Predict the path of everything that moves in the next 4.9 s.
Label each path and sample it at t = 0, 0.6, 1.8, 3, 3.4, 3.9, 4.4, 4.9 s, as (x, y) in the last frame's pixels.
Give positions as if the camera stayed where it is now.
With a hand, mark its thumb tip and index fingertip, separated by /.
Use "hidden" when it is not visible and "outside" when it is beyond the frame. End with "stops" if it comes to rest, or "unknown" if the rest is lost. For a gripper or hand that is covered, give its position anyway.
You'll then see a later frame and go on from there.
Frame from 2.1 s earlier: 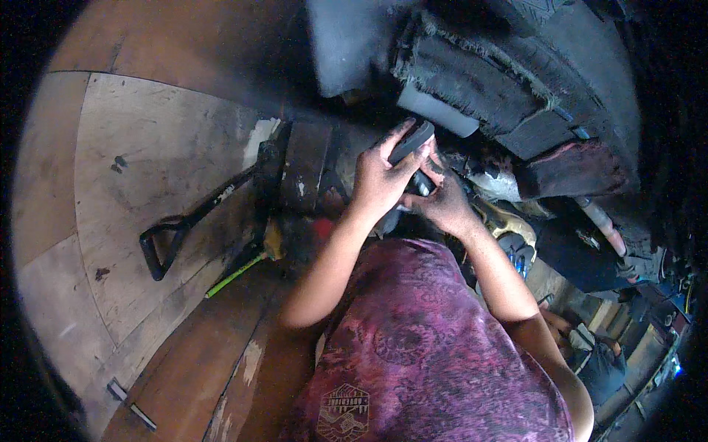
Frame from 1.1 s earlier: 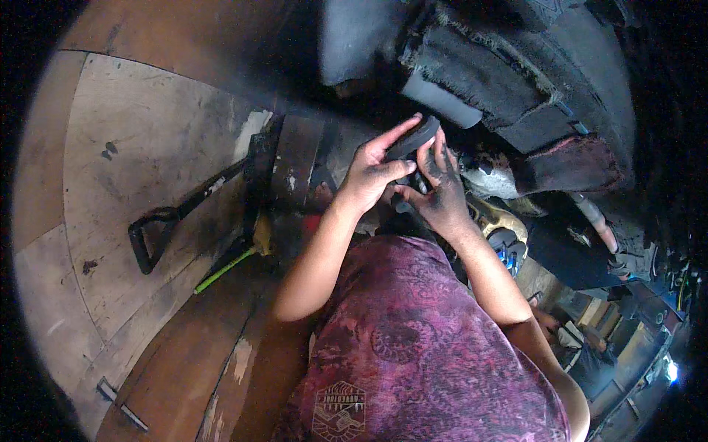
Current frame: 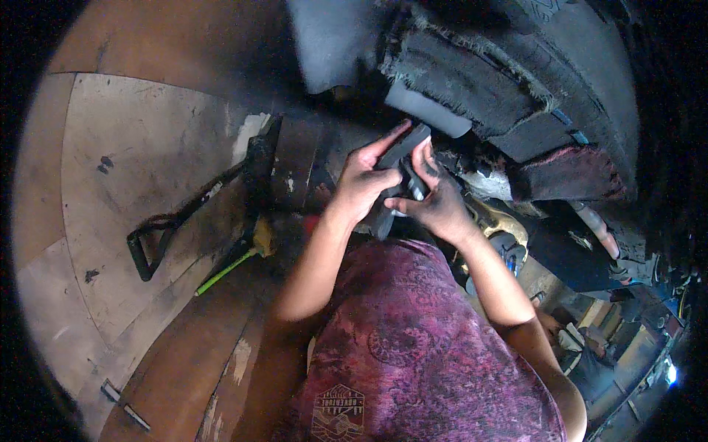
black tire-tread sandal with white strap: (396, 177) (384, 176) (376, 200) (388, 185) (404, 166) (398, 156) (416, 159) (303, 171)
left hand: (407, 169)/(408, 129) (416, 142)/(392, 133) (412, 140)/(399, 133) (424, 137)/(405, 130) (409, 169)/(408, 139) (413, 150)/(401, 130) (361, 173)/(363, 153) (225, 249)/(249, 217)
right hand: (390, 205)/(407, 142) (375, 208)/(378, 162) (388, 202)/(386, 143) (388, 196)/(395, 149) (415, 197)/(404, 163) (385, 196)/(393, 151) (386, 203)/(359, 171) (315, 285)/(260, 280)

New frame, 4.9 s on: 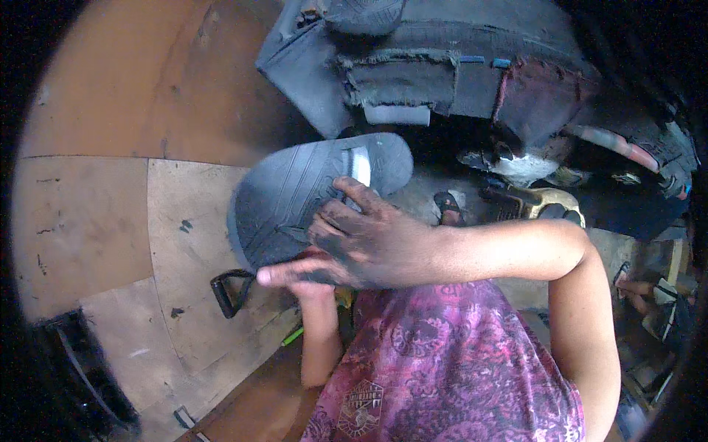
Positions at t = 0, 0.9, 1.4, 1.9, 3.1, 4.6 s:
black tire-tread sandal with white strap: (316, 188) (408, 152) (386, 163) (387, 195) (427, 167) (361, 207)
left hand: (277, 257)/(292, 232) (383, 155)/(377, 137) (365, 177)/(355, 159) (357, 242)/(352, 226) (389, 159)/(385, 148) (346, 259)/(321, 245)
right hand: (344, 268)/(297, 264) (453, 157)/(438, 154) (434, 155)/(413, 153) (425, 161)/(422, 149) (454, 188)/(465, 167) (408, 162)/(392, 157)

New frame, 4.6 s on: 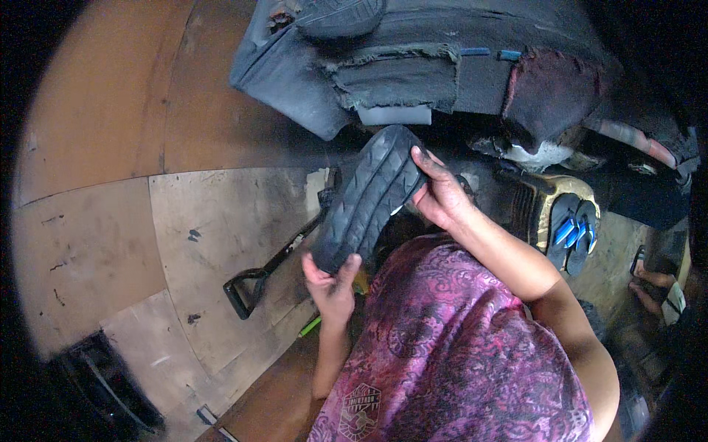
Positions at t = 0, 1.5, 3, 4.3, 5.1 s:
black tire-tread sandal with white strap: (370, 199) (408, 184) (412, 187) (414, 155) (458, 156)
left hand: (356, 253)/(332, 239) (382, 166)/(387, 153) (410, 144)/(417, 149) (418, 158)/(416, 149) (387, 147)/(400, 139)
right hand: (416, 150)/(401, 144) (414, 159)/(407, 146) (406, 216)/(420, 155) (449, 190)/(421, 156) (502, 193)/(506, 161)

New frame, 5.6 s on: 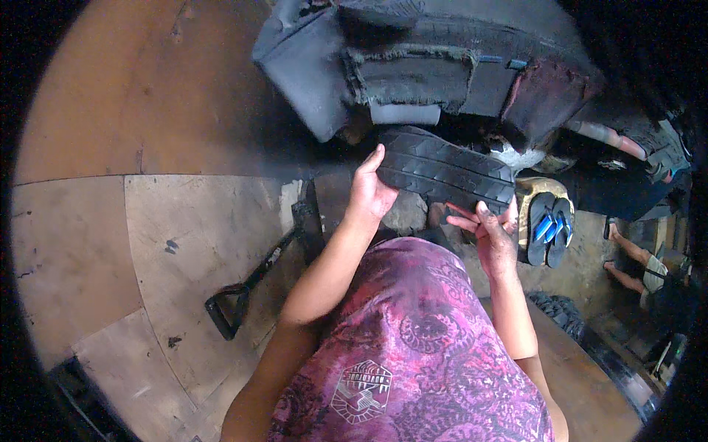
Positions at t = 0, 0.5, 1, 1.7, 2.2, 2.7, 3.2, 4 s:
black tire-tread sandal with white strap: (445, 171) (448, 180) (434, 185) (368, 173) (370, 193) (412, 159) (437, 162) (382, 157)
left hand: (382, 145)/(396, 140) (391, 151)/(398, 144) (407, 166)/(406, 152) (361, 197)/(330, 175) (312, 214)/(311, 196) (366, 140)/(384, 138) (381, 150)/(399, 146) (385, 175)/(358, 154)
right hand: (481, 207)/(491, 180) (483, 227)/(491, 201) (470, 220)/(465, 208) (418, 141)/(400, 138) (420, 186)/(412, 156) (418, 175)/(432, 152) (453, 177)/(466, 151) (421, 131)/(405, 131)

